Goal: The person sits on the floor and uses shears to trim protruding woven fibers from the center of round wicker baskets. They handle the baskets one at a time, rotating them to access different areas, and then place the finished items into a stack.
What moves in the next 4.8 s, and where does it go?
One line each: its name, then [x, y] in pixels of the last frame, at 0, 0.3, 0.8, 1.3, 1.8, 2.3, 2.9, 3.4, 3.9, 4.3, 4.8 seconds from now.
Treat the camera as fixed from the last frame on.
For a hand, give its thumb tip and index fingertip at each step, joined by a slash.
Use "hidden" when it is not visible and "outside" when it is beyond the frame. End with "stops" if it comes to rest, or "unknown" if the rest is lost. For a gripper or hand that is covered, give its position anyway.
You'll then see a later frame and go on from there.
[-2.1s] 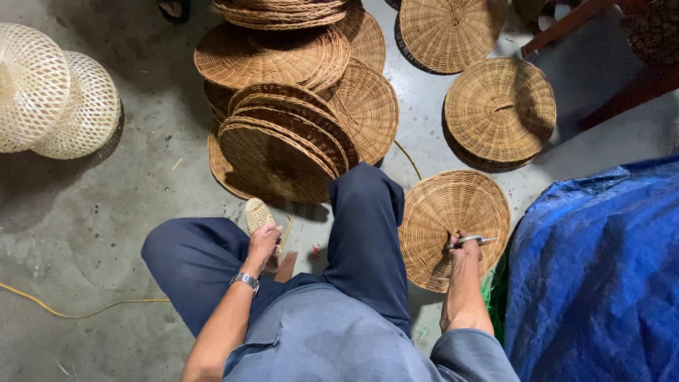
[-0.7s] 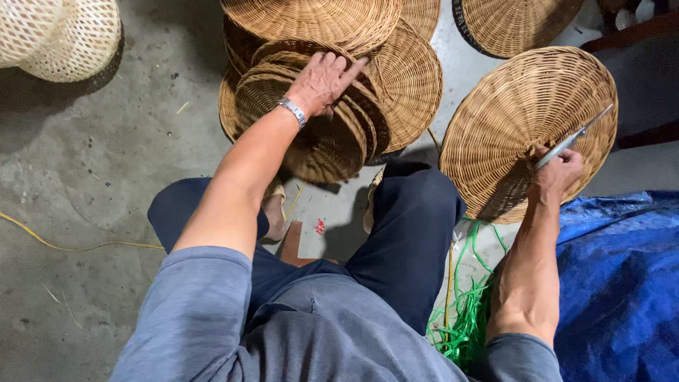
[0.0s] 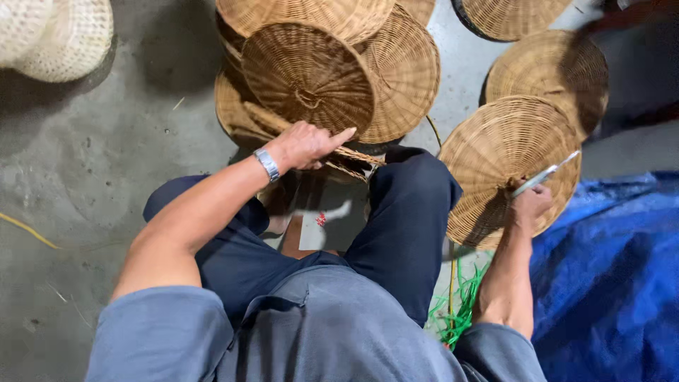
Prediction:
grey-handled metal shears: [542, 176] [513, 211] [483, 232] [504, 211] [556, 195] [517, 214] [555, 134] [527, 71] [525, 155] [538, 201] [519, 208]
round wicker lid: [509, 172] [483, 205] [452, 227] [470, 197] [509, 176] [479, 207] [439, 232] stops
bunch of round wicker lids: [310, 146] [309, 146] [315, 32] [371, 17] [383, 4] [440, 15] [480, 40] [504, 73] [490, 139] [446, 143] [446, 143]
round wicker lid: [308, 157] [314, 145] [336, 77] [389, 14] [407, 17] [456, 24] [490, 47] [503, 78] [506, 146] [515, 185] [495, 197]
round wicker lid: [308, 83] [308, 83] [308, 83] [308, 83] [308, 83] [308, 83] [308, 83] [308, 83] [308, 83] [266, 90] [248, 106]
left hand: [315, 162]/[347, 129] [315, 166]/[325, 153] [277, 84]/[260, 56] [312, 9]/outside [340, 20]/outside [382, 20]/outside [402, 35]/[391, 14] [429, 50]/[419, 30] [446, 115]/[424, 115] [294, 70]/[283, 11] [234, 92]/[220, 89]
right hand: [517, 171]/[529, 179] [497, 207]/[507, 214] [472, 228]/[473, 235] [491, 202]/[493, 210] [531, 189]/[538, 197] [509, 213]/[512, 221] [533, 128]/[549, 131] [504, 80]/[525, 87] [512, 154]/[525, 158] [516, 196]/[531, 206] [498, 203]/[514, 213]

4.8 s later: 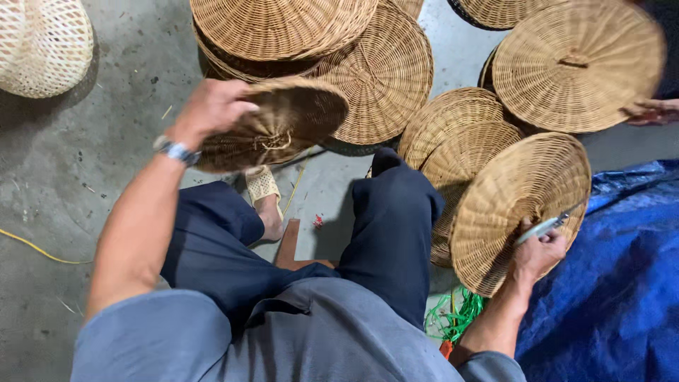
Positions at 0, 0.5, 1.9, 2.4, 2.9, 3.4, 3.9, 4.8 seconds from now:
grey-handled metal shears: [546, 226] [533, 229] [475, 193] [468, 162] [476, 143] [491, 123] [434, 137] [427, 126]
round wicker lid: [521, 214] [512, 223] [467, 299] stops
round wicker lid: [271, 124] [298, 58] [337, 135] [303, 70] [331, 94] [326, 87] [311, 54] [309, 77]
left hand: [255, 107]/[240, 104] [211, 75]/[206, 53] [196, 159]/[218, 141] [153, 161]/[150, 137] [139, 163]/[169, 134] [153, 162]/[176, 145] [162, 175]/[185, 143] [212, 177]/[216, 159]
right hand: [524, 220]/[541, 232] [513, 220]/[530, 231] [426, 205]/[443, 179] [458, 161]/[450, 159] [432, 156]/[439, 129] [481, 107]/[478, 105] [420, 132]/[416, 122] [398, 129]/[423, 129]

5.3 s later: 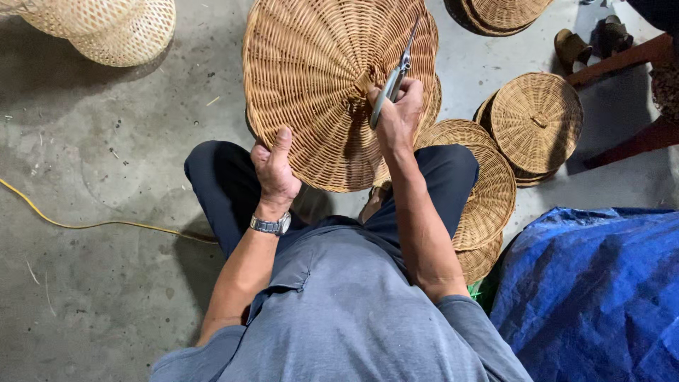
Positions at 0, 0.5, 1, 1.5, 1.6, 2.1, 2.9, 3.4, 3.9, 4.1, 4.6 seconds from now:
grey-handled metal shears: [397, 74] [410, 85] [446, 106] [405, 92] [404, 92] [402, 87] [479, 107] [453, 99] [456, 90] [468, 79] [438, 96]
round wicker lid: [339, 85] [338, 78] [319, 59] [307, 63] [305, 63] [307, 63] [297, 60] [318, 41] [321, 42] [327, 41] [318, 35]
left hand: [283, 132]/[287, 120] [273, 126]/[276, 109] [251, 117]/[253, 98] [231, 132]/[229, 110] [228, 132]/[227, 109] [231, 134]/[231, 114] [216, 122]/[217, 98] [233, 101]/[235, 77] [248, 103]/[252, 76] [260, 105]/[262, 75] [293, 130]/[280, 98]
right hand: [371, 84]/[391, 86] [383, 84]/[404, 84] [420, 111]/[441, 115] [396, 109]/[422, 87] [401, 109]/[424, 87] [402, 104]/[422, 93] [468, 97]/[456, 116] [432, 107]/[436, 110] [435, 98]/[433, 91] [447, 89]/[441, 82] [415, 103]/[418, 107]

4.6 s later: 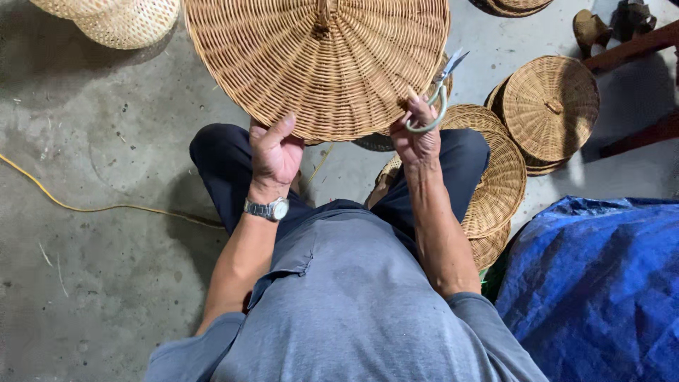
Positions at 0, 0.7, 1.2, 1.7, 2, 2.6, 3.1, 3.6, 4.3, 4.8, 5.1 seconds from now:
grey-handled metal shears: [437, 89] [441, 95] [455, 90] [441, 127] [457, 141] [469, 145] [477, 137] [455, 106] [490, 98] [629, 267] [545, 313]
round wicker lid: [317, 23] [309, 54] [351, 65] [340, 51] [343, 84] [361, 100] [361, 93] [328, 69] [351, 69] [545, 188] [531, 238]
left hand: [291, 120]/[278, 87] [212, 97]/[223, 80] [265, 123]/[280, 113] [262, 123]/[274, 104] [213, 55]/[211, 46] [258, 86]/[285, 93] [228, 87]/[264, 88] [241, 124]/[246, 108] [235, 66]/[250, 55] [480, 91]/[482, 91] [490, 95]/[491, 90]
right hand: [414, 96]/[417, 100] [429, 102]/[422, 108] [438, 99]/[429, 82] [422, 116]/[408, 105] [434, 135]/[417, 114] [452, 142]/[431, 109] [452, 135]/[434, 114] [462, 109]/[433, 116] [465, 104]/[459, 97] [610, 245]/[612, 237] [544, 291]/[555, 288]

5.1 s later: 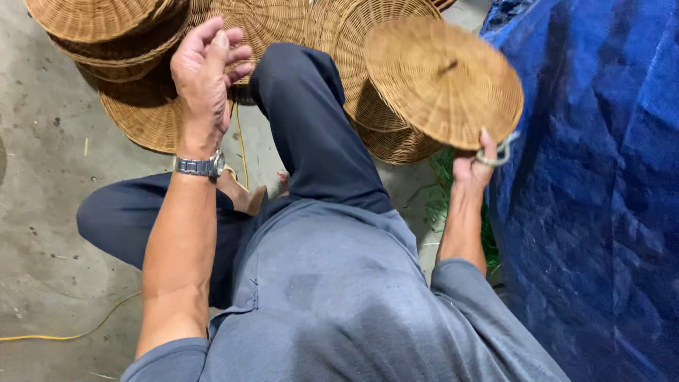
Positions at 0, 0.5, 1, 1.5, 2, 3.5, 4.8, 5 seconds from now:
grey-handled metal shears: [499, 151] [482, 187] [488, 180] [502, 179] [497, 179] [299, 50] [247, 3] [259, 30]
bunch of round wicker lids: [355, 48] [355, 48] [338, 42] [333, 36] outside [212, 23] hidden hidden
round wicker lid: [380, 58] [380, 58] [380, 58] [358, 43] outside [263, 34] outside [103, 1]
round wicker lid: [443, 82] [429, 99] [414, 98] [422, 106] [423, 104] [385, 88] stops
left hand: [221, 38]/[222, 23] [286, 63]/[272, 58] [324, 72]/[275, 70] [317, 60]/[284, 48] outside [233, 64]/[201, 46] [97, 91]/[78, 69] [95, 105]/[78, 80]
right hand: [482, 134]/[494, 117] [472, 168]/[478, 159] [475, 166]/[476, 157] [489, 167]/[486, 157] [481, 172]/[484, 161] [285, 60]/[297, 52] [230, 40]/[250, 12] [250, 59]/[274, 30]

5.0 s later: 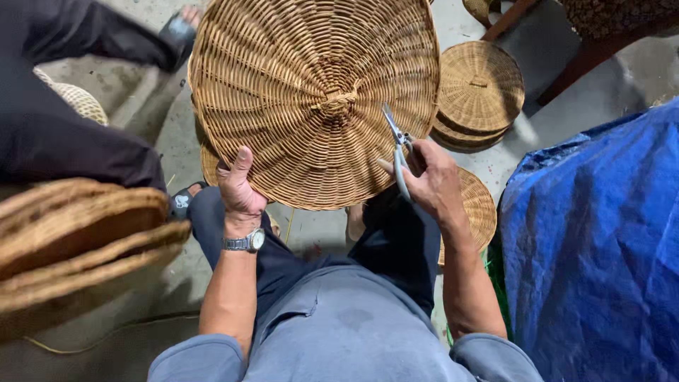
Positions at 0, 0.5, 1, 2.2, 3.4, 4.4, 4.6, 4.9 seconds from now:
grey-handled metal shears: [400, 146] [388, 146] [378, 150] [371, 151] [380, 164] [381, 168] [377, 166] [364, 181]
round wicker lid: [316, 95] [309, 116] [300, 121] [284, 125] [285, 131] [316, 136] [313, 139] [303, 146]
left hand: [243, 152]/[238, 128] [230, 179]/[222, 155] [222, 190]/[216, 168] [214, 207]/[212, 189] [202, 199]/[198, 180] [246, 215]/[238, 209] [248, 220]/[242, 206] [243, 217]/[238, 207]
right hand: [383, 164]/[410, 150] [374, 170]/[405, 145] [363, 175]/[393, 148] [354, 179]/[386, 158] [374, 186]/[380, 176] [370, 171]/[387, 188] [364, 175]/[384, 186] [353, 190]/[373, 194]

